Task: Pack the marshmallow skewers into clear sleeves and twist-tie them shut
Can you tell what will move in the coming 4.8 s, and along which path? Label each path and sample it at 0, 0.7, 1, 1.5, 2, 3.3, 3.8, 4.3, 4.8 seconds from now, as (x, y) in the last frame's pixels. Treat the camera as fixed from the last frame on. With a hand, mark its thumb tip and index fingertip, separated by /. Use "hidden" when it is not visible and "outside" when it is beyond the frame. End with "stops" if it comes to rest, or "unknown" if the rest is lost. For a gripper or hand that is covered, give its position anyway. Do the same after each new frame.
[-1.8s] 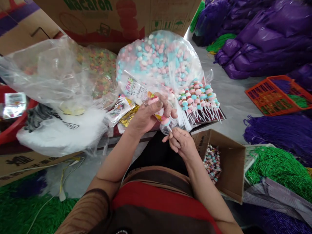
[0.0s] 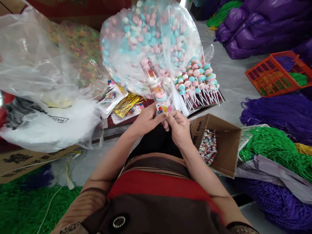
marshmallow skewer: (159, 93) (155, 86) (149, 89) (162, 102) (159, 100) (110, 89) (136, 89) (144, 93) (154, 98)
clear printed sleeve: (156, 86) (154, 83) (148, 85) (165, 96) (161, 95) (109, 86) (136, 86) (145, 90) (156, 94)
gold twist tie: hidden hidden hidden hidden hidden (137, 96) (138, 103) (141, 105) (146, 114)
right hand: (167, 113)/(165, 119) (160, 116)/(158, 121) (158, 116)/(158, 123) (157, 94)/(159, 93) (158, 91)/(161, 90) (138, 93)/(138, 97) (138, 104)/(139, 107) (142, 106)/(142, 108) (144, 111)/(144, 108)

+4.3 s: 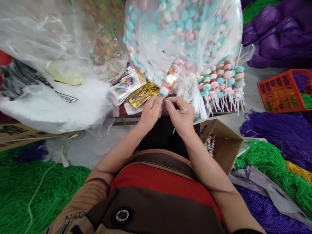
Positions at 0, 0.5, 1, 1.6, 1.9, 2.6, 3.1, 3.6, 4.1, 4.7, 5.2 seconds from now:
marshmallow skewer: (172, 86) (185, 95) (180, 81) (182, 84) (184, 85) (172, 86) (168, 85) (175, 92) (178, 105) (177, 94) (242, 122)
clear printed sleeve: (175, 82) (189, 90) (182, 76) (185, 79) (188, 81) (172, 82) (167, 80) (176, 89) (178, 107) (175, 89) (245, 118)
gold twist tie: (164, 99) (170, 111) (172, 100) (171, 100) (171, 100) (169, 104) (173, 106) (174, 101) (185, 98) (185, 111) (231, 135)
right hand: (166, 100)/(163, 102) (172, 108)/(167, 103) (172, 95)/(169, 101) (172, 98)/(172, 104) (173, 97)/(173, 104) (173, 101)/(172, 105) (176, 98)/(173, 101) (174, 100)/(173, 103) (184, 95)/(180, 98) (189, 108)/(184, 109) (230, 134)/(227, 138)

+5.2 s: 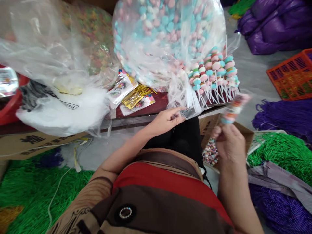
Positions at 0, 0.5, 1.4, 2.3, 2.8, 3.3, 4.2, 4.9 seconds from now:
clear printed sleeve: (144, 104) (147, 101) (154, 99) (167, 104) (167, 102) (156, 92) (156, 99) (166, 109)
marshmallow skewer: hidden hidden hidden hidden hidden hidden (186, 100) (181, 112)
left hand: (184, 119)/(187, 110) (147, 100)/(148, 100) (157, 101)/(156, 103) (164, 100)/(153, 111) (158, 95)/(153, 109) (146, 88)/(146, 101) (144, 93)/(146, 105) (160, 104)/(161, 110)
right hand: (222, 124)/(222, 130) (243, 123)/(235, 116) (155, 95)/(155, 104) (171, 98)/(172, 104) (184, 86)/(181, 103) (199, 88)/(197, 91) (211, 108)/(207, 108) (203, 116)/(202, 117)

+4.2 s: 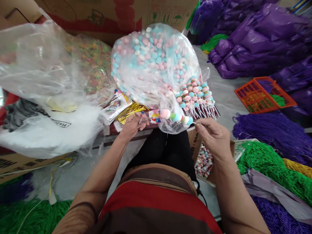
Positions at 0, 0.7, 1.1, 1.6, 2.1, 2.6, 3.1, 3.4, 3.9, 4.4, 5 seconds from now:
clear printed sleeve: (150, 117) (159, 126) (154, 130) (163, 130) (178, 83) (157, 92) (160, 94) (158, 100) (156, 100) (166, 101) (160, 100)
marshmallow skewer: (175, 118) (172, 128) (171, 130) (172, 132) (182, 110) (169, 112) (167, 110) (165, 114) (159, 108) (167, 106) (161, 105)
left hand: (139, 112)/(140, 121) (154, 121)/(155, 126) (161, 136)/(157, 140) (166, 135)/(163, 130) (179, 136)/(181, 134) (172, 83)/(165, 90) (174, 97)/(169, 103) (167, 105)/(171, 98) (175, 102)/(169, 109) (172, 120)/(163, 127) (173, 107)/(172, 102)
right hand: (196, 124)/(193, 124) (191, 131)/(190, 132) (188, 133)/(188, 134) (187, 136)/(188, 140) (185, 121)/(184, 132) (178, 125)/(175, 127) (175, 129)/(171, 130) (175, 132)/(169, 133) (170, 130)/(167, 133) (174, 127)/(171, 132) (168, 130)/(165, 135)

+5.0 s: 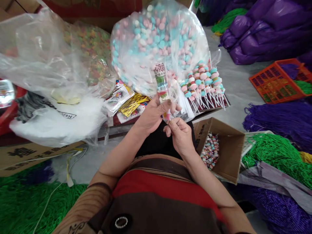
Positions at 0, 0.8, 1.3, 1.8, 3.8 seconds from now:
clear printed sleeve: (162, 87) (172, 102) (165, 97) (125, 87) (180, 104)
marshmallow skewer: (163, 93) (169, 109) (163, 100) (125, 91) (177, 109)
left hand: (175, 93)/(176, 89) (174, 121)/(170, 130) (159, 110)/(159, 119) (128, 97)/(133, 107) (176, 115)/(165, 127)
right hand: (171, 119)/(168, 125) (162, 107)/(163, 104) (155, 99)/(158, 97) (143, 103)/(142, 105) (173, 121)/(167, 120)

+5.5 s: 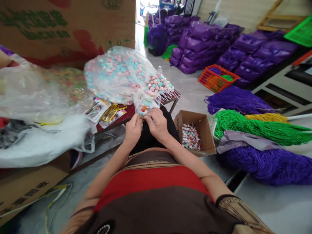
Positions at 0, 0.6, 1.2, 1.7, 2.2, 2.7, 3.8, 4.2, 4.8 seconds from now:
clear printed sleeve: (146, 104) (149, 106) (148, 135) (140, 114) (144, 113) (157, 115) hidden hidden hidden
marshmallow skewer: (145, 107) (148, 109) (149, 133) (142, 115) (145, 114) (158, 115) hidden hidden hidden
gold twist tie: (142, 117) (148, 121) (154, 125) (151, 122) (154, 122) (161, 115) hidden hidden hidden
clear printed sleeve: hidden hidden (116, 117) (116, 117) (116, 117) (116, 117) (116, 117) (116, 114) (122, 108)
left hand: (143, 114)/(140, 122) (149, 123)/(152, 125) (147, 108)/(154, 100) (128, 99)/(152, 109) (138, 100)/(153, 112) (160, 118)/(161, 113) (118, 112)/(119, 113) (115, 111)/(117, 113) (125, 111)/(124, 108)
right hand: (144, 115)/(143, 120) (149, 120)/(149, 123) (150, 120)/(156, 123) (153, 120)/(152, 123) (155, 119)/(153, 122) (160, 113)/(160, 115) (190, 116)/(190, 115) (142, 107)/(140, 109) (123, 104)/(125, 106)

